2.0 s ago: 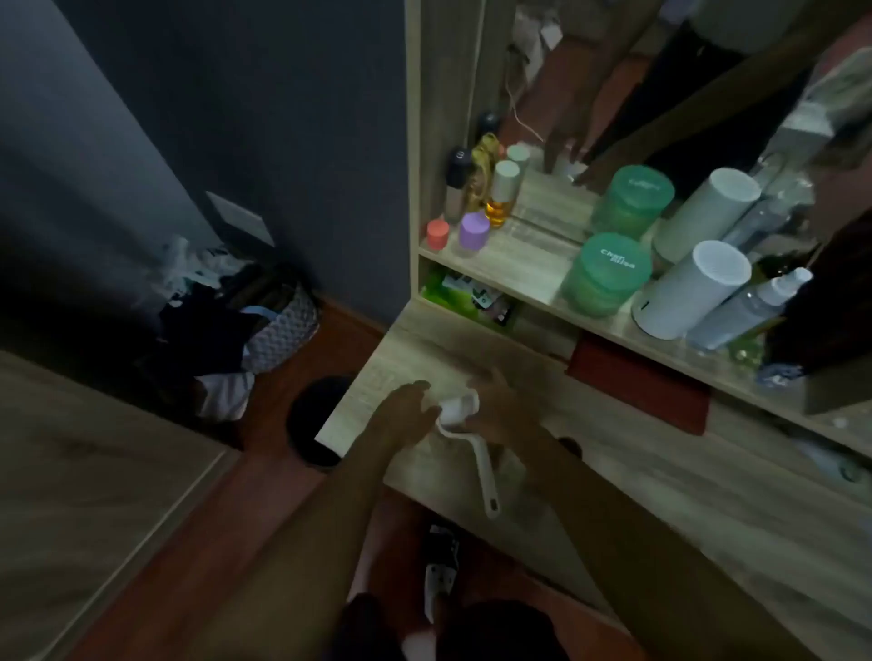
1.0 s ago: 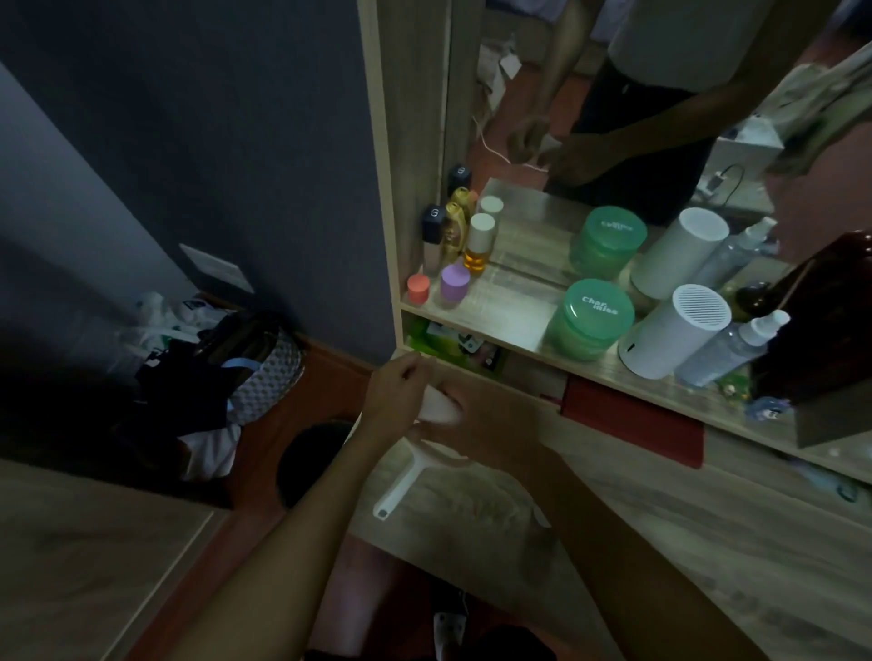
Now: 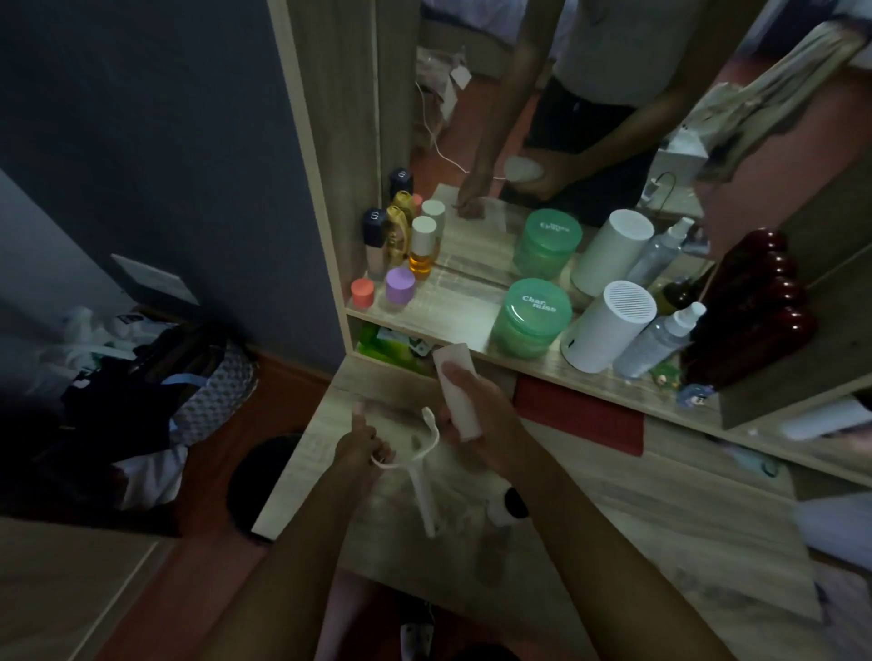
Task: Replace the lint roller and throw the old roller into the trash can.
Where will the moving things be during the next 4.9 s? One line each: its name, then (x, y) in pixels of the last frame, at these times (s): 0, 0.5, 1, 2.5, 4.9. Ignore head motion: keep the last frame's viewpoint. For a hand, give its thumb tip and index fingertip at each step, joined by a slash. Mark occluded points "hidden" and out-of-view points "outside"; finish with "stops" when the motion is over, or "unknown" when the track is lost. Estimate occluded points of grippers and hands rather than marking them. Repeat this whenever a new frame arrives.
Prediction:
white lint roller handle: (417, 474) (438, 471) (437, 480) stops
used white lint roll: (458, 391) (454, 394) (397, 393) (330, 413) (228, 494)
round white end cap: hidden hidden (384, 435) (357, 449) (357, 449)
round white end cap: hidden hidden (414, 356) (393, 408) hidden
left hand: (364, 404)/(386, 431) (409, 406)/(422, 410) (381, 411)/(401, 405) (337, 414)/(330, 401) (245, 504)/(245, 490)
right hand: (435, 366)/(435, 388) (434, 362)/(433, 382) (376, 372)/(399, 361) (389, 395)/(387, 400) (267, 517)/(299, 492)

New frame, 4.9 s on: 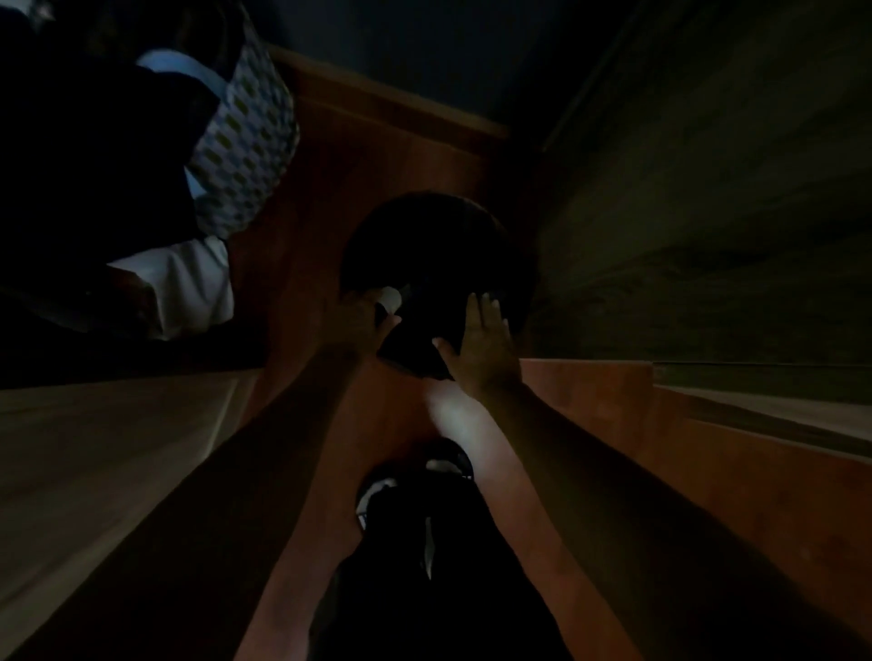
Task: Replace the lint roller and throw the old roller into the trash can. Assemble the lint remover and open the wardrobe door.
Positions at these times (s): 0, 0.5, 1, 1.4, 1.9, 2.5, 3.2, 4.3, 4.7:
used white lint roll: (388, 300) (392, 309) (421, 316) (421, 316) hidden hidden hidden hidden hidden
left hand: (398, 317)/(374, 295) (392, 309)/(377, 286) (184, 243)/(151, 160) unknown
right hand: (437, 335)/(478, 292) (439, 340)/(476, 296) (370, 319)/(449, 220) unknown

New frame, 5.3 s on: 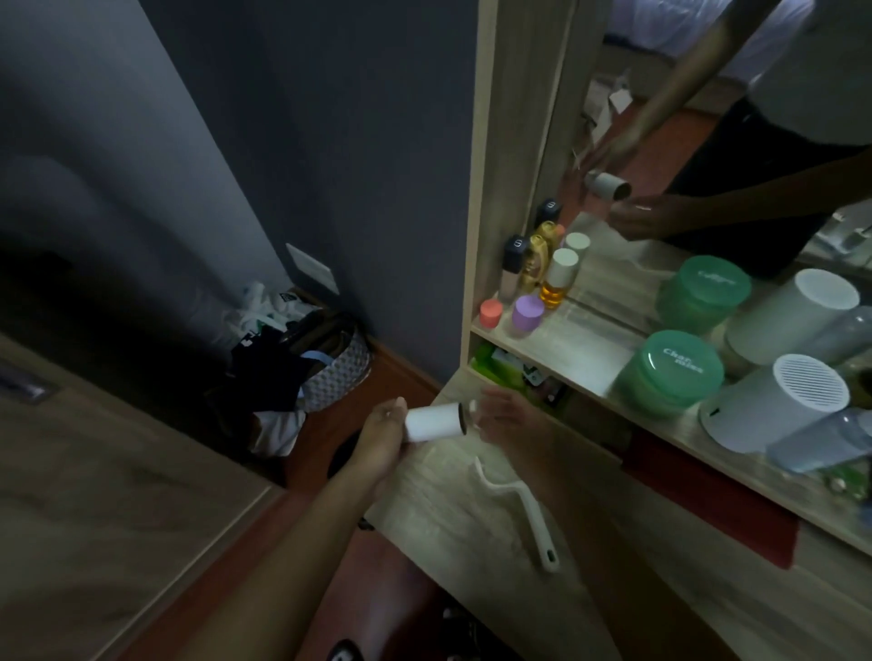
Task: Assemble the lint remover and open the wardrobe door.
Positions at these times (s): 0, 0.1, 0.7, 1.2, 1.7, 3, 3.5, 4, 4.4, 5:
white lint roller handle: (527, 502) (527, 502) (527, 502) (527, 502) (514, 485) (516, 443) (524, 427) (539, 427) (508, 378) (285, 317)
fresh white lint roll: (433, 423) (440, 418) (452, 401) (445, 403) (436, 406) (486, 390) (498, 376) (496, 379) (463, 337) (250, 275)
round white end cap: hidden hidden hidden hidden hidden (474, 437) (477, 420) (474, 423) (437, 381) (214, 304)
round white end cap: (473, 410) (473, 412) (477, 386) (451, 367) (441, 367) (492, 344) (510, 331) (496, 309) (483, 290) hidden
left hand: (403, 399)/(409, 405) (409, 394)/(417, 400) (428, 386)/(446, 402) (442, 375)/(450, 357) (431, 366)/(437, 365) (489, 354)/(505, 357) (495, 336)/(507, 322) (507, 337)/(527, 320) (462, 296)/(470, 270) (151, 308)/(166, 284)
right hand: (482, 422)/(484, 397) (478, 416)/(479, 393) (477, 394)/(478, 381) (473, 379)/(480, 377) (514, 450)/(514, 445) (520, 341)/(507, 348) (531, 327)/(510, 337) (524, 313)/(509, 322) (494, 329)/(485, 357) (285, 333)/(312, 359)

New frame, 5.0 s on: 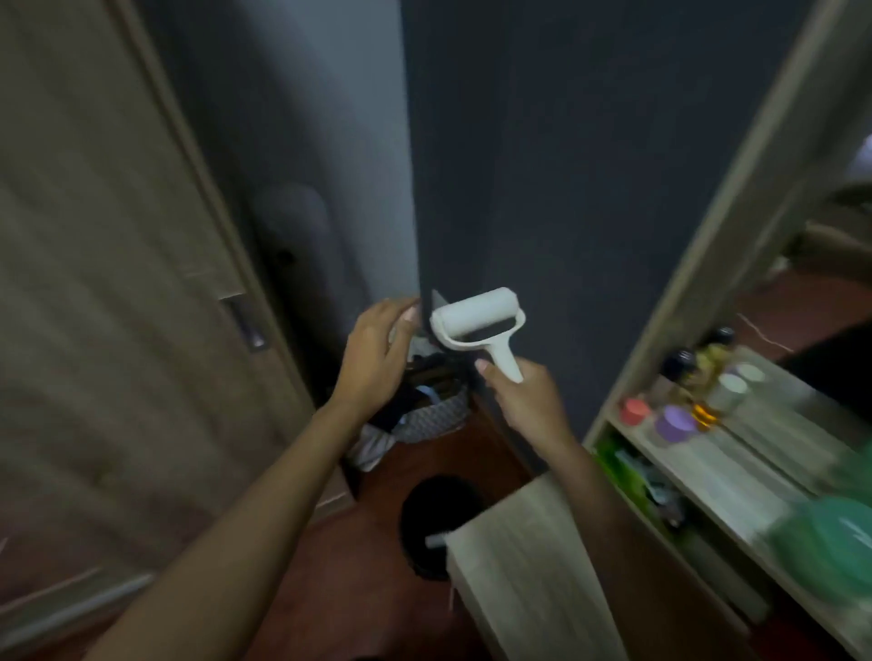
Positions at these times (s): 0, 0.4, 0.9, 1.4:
white lint roller handle: (499, 352) (297, 289) (246, 268) (236, 253)
fresh white lint roll: (476, 312) (313, 267) (289, 259) (272, 248)
round white end cap: (439, 324) (278, 281) (259, 269) (242, 264)
wooden sliding wardrobe door: (116, 313) (116, 313) (20, 220) (20, 217)
left hand: (408, 314)/(416, 300) (238, 320)/(236, 293) (230, 320)/(228, 268) (226, 317)/(216, 268)
right hand: (480, 363)/(494, 391) (323, 312)/(337, 333) (290, 302)/(292, 319) (278, 289)/(289, 310)

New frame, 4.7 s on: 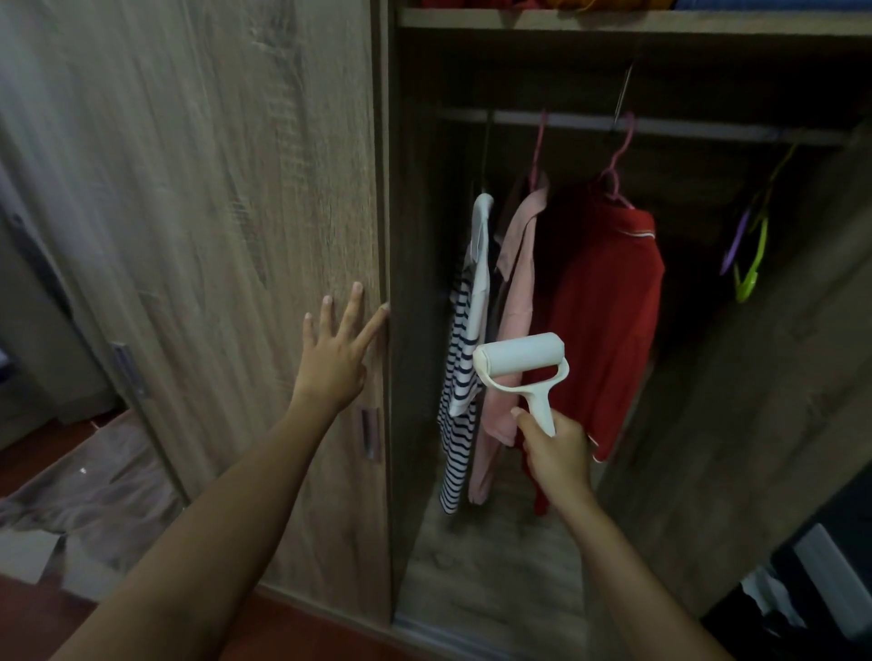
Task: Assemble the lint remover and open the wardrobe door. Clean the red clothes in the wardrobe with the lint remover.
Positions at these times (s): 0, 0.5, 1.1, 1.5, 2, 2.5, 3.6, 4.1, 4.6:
white lint roller handle: (537, 399) (598, 387) (742, 326) (626, 283) (544, 363) (508, 421) (542, 346) (589, 278) (589, 279)
fresh white lint roll: (520, 354) (583, 337) (722, 286) (609, 249) (523, 333) (492, 400) (527, 318) (586, 251) (585, 253)
round white end cap: (481, 360) (540, 340) (692, 282) (584, 247) (501, 338) hidden (504, 321) hidden hidden
wooden sliding wardrobe door: (218, 300) (449, 209) stops
red polo shirt on a pink hanger: (599, 334) (599, 334) (599, 330) (551, 345) (532, 336) (520, 326) (516, 335) (508, 318) (509, 328)
left hand: (362, 364)/(381, 302) (453, 355)/(455, 296) (627, 316)/(613, 311) (529, 286)/(531, 294) (489, 296)/(477, 307) (486, 293)/(481, 299) (467, 298)/(518, 243) (458, 292)/(484, 231) (455, 309)/(478, 241)
right hand: (518, 412)/(522, 436) (572, 395)/(578, 420) (732, 326)/(711, 339) (619, 283)/(604, 297) (535, 363)/(538, 383) (506, 420)/(499, 435) (536, 348)/(539, 351) (584, 283)/(579, 287) (588, 284)/(579, 287)

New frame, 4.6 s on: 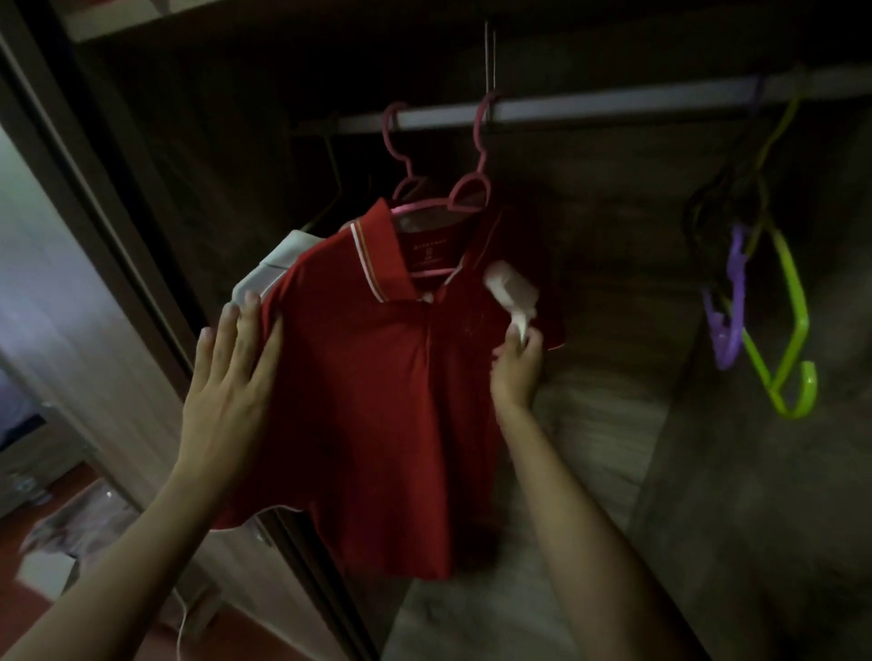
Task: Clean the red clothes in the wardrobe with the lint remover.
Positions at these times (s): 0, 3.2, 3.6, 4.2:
white lint roller handle: (519, 319) (411, 492) (413, 525) (460, 435)
fresh white lint roll: (511, 285) (399, 460) (399, 499) (449, 392)
red polo shirt on a pink hanger: (395, 395) hidden hidden (404, 370)
right hand: (514, 327)/(509, 329) (406, 502)/(415, 492) (409, 536)/(418, 526) (452, 449)/(459, 437)

